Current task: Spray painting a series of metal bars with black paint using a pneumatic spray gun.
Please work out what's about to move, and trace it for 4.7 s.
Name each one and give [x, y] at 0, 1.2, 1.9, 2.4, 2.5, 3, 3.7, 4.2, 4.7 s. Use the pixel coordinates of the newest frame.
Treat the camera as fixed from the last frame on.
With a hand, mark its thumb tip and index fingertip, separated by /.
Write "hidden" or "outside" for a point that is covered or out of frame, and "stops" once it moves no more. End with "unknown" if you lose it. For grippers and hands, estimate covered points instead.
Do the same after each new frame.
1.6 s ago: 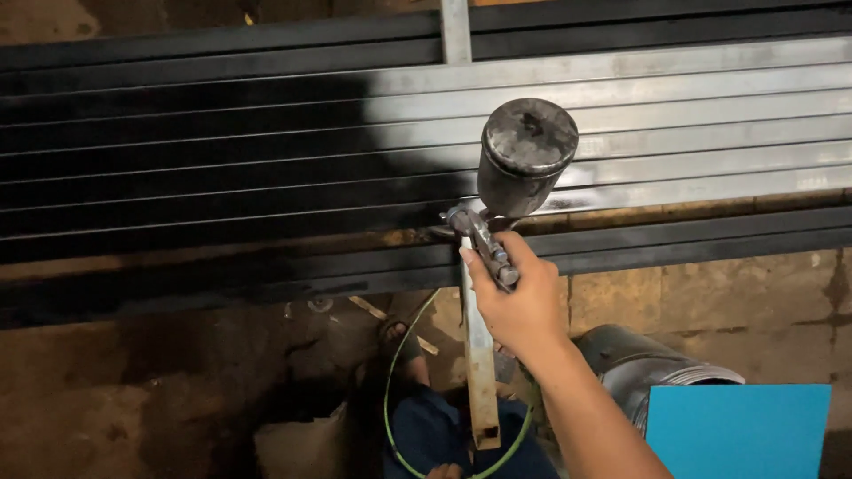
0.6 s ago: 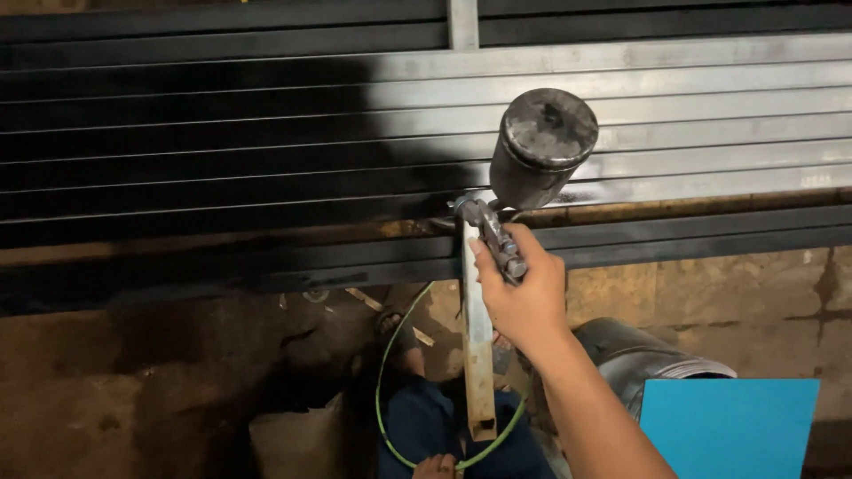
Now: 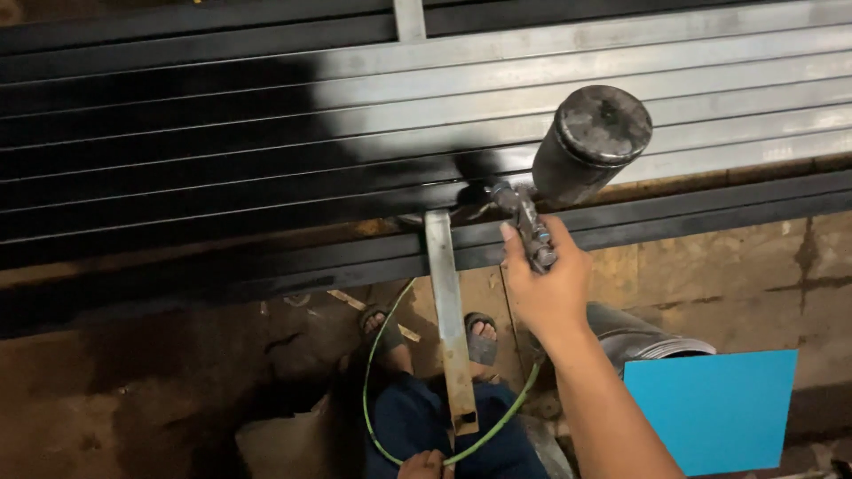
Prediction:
pneumatic spray gun with paint cup: [539, 194] [505, 191] [405, 193] [400, 189] [410, 189] [477, 172] [561, 168] [616, 166] [577, 174]
left hand: [451, 462]/[443, 468] [463, 466]/[449, 469] [457, 464]/[445, 478] [456, 464]/outside [459, 464]/outside [454, 461]/[443, 458] [460, 462]/[451, 449] [462, 459]/[451, 447] [461, 463]/[451, 455]
right hand: [508, 230]/[515, 234] [483, 224]/[490, 236] [388, 231]/[398, 237] [382, 229]/[389, 234] [391, 228]/[399, 232] [452, 206]/[463, 221] [531, 194]/[539, 207] [578, 194]/[587, 200] [548, 203]/[556, 223]

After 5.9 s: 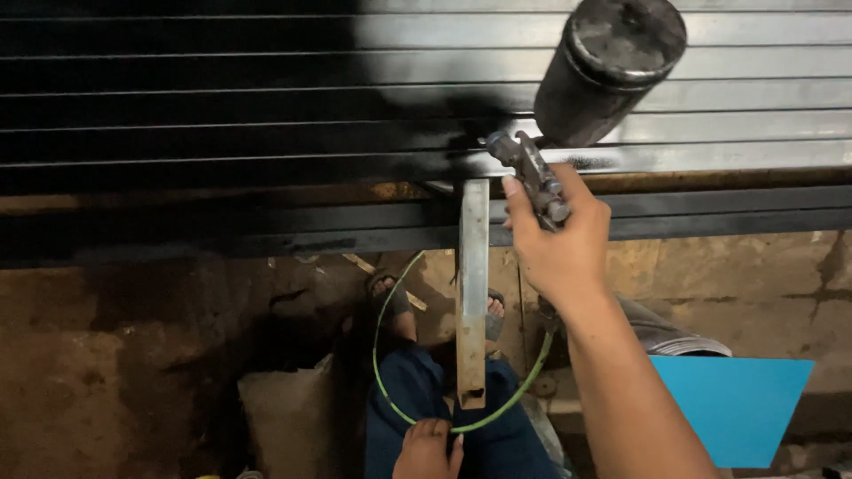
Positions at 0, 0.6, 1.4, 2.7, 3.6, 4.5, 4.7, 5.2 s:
pneumatic spray gun with paint cup: [538, 144] [475, 151] [474, 148] [652, 151] [662, 139] [589, 132] [566, 135] [502, 134]
right hand: [510, 183]/[519, 197] [457, 193]/[470, 201] [451, 192]/[459, 193] [610, 175]/[613, 188] [623, 163]/[626, 178] [557, 164]/[569, 179] [537, 170]/[548, 175] [480, 175]/[491, 172]

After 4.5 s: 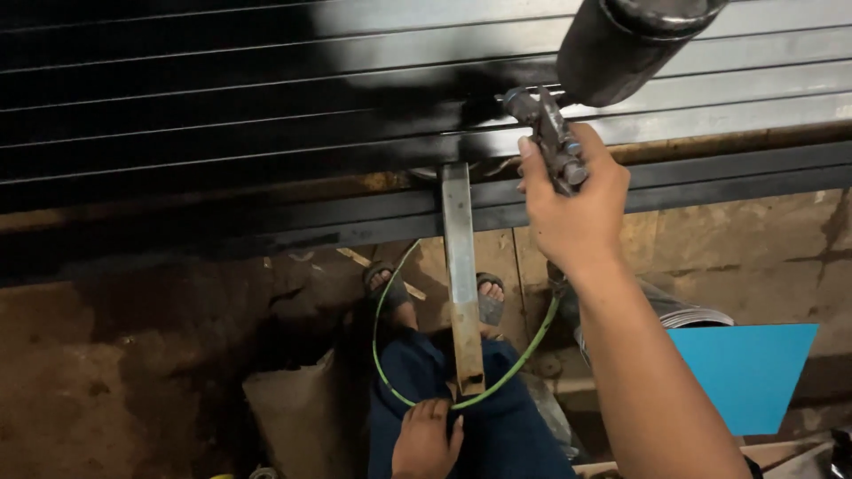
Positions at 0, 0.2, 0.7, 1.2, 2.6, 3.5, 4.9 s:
pneumatic spray gun with paint cup: [556, 105] [532, 109] [466, 114] [398, 121] [487, 113] [599, 102] [507, 118]
right hand: [526, 140]/[540, 155] [505, 149]/[518, 153] [446, 158]/[459, 154] [387, 170]/[405, 169] [458, 150]/[471, 163] [561, 130]/[566, 146] [485, 160]/[496, 180]

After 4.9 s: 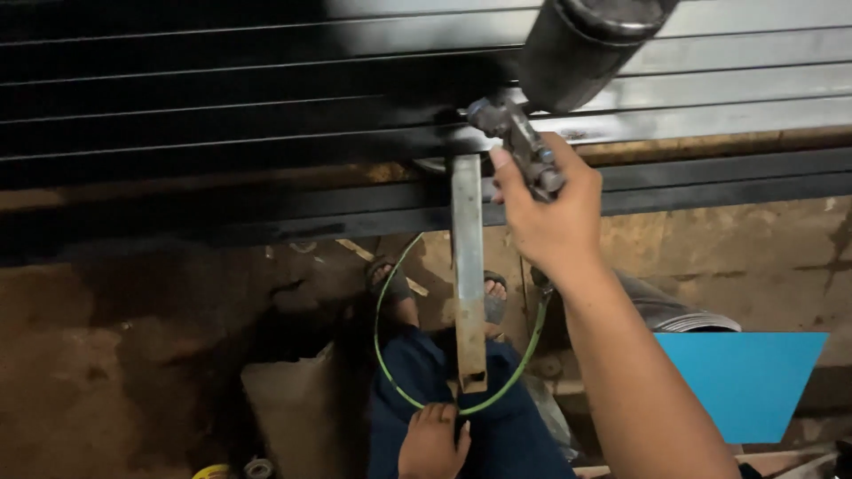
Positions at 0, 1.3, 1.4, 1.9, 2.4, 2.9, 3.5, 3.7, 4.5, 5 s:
pneumatic spray gun with paint cup: [524, 106] [428, 83] [442, 81] [532, 86] [642, 80] [649, 79] [558, 74] [517, 74] [372, 78] [375, 74]
green air hose: [442, 411] [423, 411] [425, 409] [427, 408] [430, 406] [434, 406] [433, 410] [430, 410] [420, 409] [420, 409]
left hand: [467, 423]/[457, 412] [449, 426]/[441, 410] [449, 425]/[440, 406] [454, 423]/[444, 404] [456, 423]/[446, 399] [460, 422]/[451, 400] [456, 424]/[446, 409] [456, 427]/[445, 408] [447, 427]/[438, 407] [446, 424]/[438, 406]
right hand: [500, 150]/[511, 171] [405, 116]/[416, 125] [417, 116]/[428, 123] [498, 109]/[507, 123] [601, 103]/[606, 121] [611, 102]/[618, 116] [524, 106]/[535, 119] [489, 106]/[503, 121] [355, 115]/[370, 118] [357, 111]/[373, 125]

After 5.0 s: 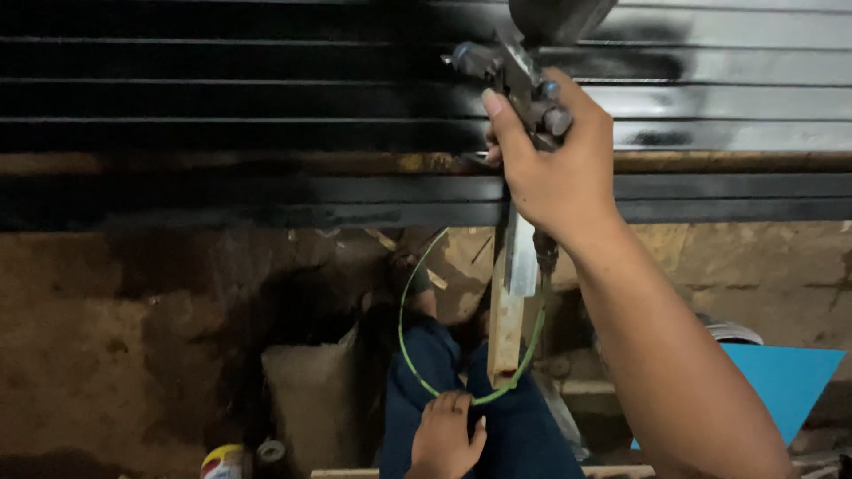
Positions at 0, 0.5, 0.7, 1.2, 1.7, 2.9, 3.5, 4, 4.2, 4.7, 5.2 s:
pneumatic spray gun with paint cup: [516, 61] [587, 60] [614, 62] [700, 72] [803, 79] [577, 75] [519, 74] [600, 65] [595, 64] [532, 57] [494, 55]
left hand: [483, 418]/[472, 399] [485, 421]/[474, 403] [483, 418]/[471, 402] [491, 422]/[478, 400] [497, 422]/[486, 393] [497, 425]/[488, 409] [489, 425]/[481, 409] [486, 424]/[477, 406] stops
right hand: [489, 98]/[500, 114] [554, 91]/[561, 112] [577, 93]/[580, 109] [654, 98]/[658, 120] [746, 102]/[745, 120] [547, 111]/[556, 131] [493, 109]/[503, 126] [562, 97]/[578, 96] [560, 84]/[569, 107] [503, 87]/[515, 109] [467, 89]/[478, 105]

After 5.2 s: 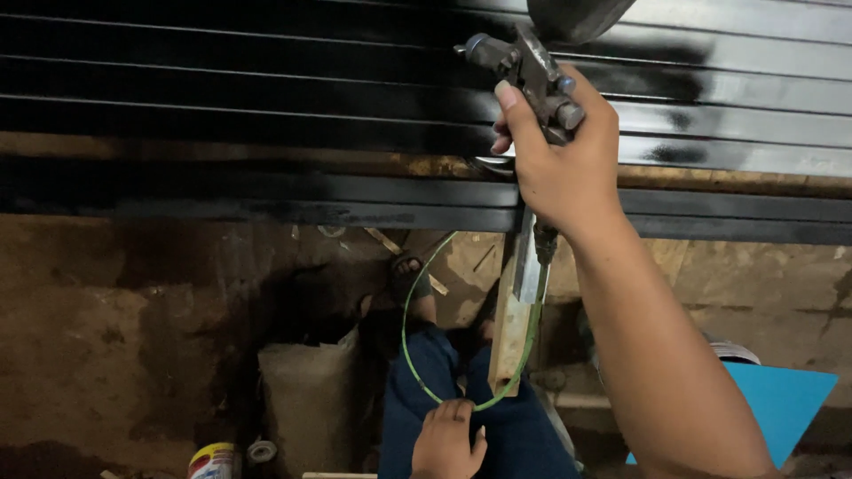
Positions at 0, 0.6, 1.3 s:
pneumatic spray gun with paint cup: [532, 56] [600, 55] [681, 57]
right hand: [503, 88]/[511, 104] [569, 83]/[574, 92] [648, 82]/[649, 98]

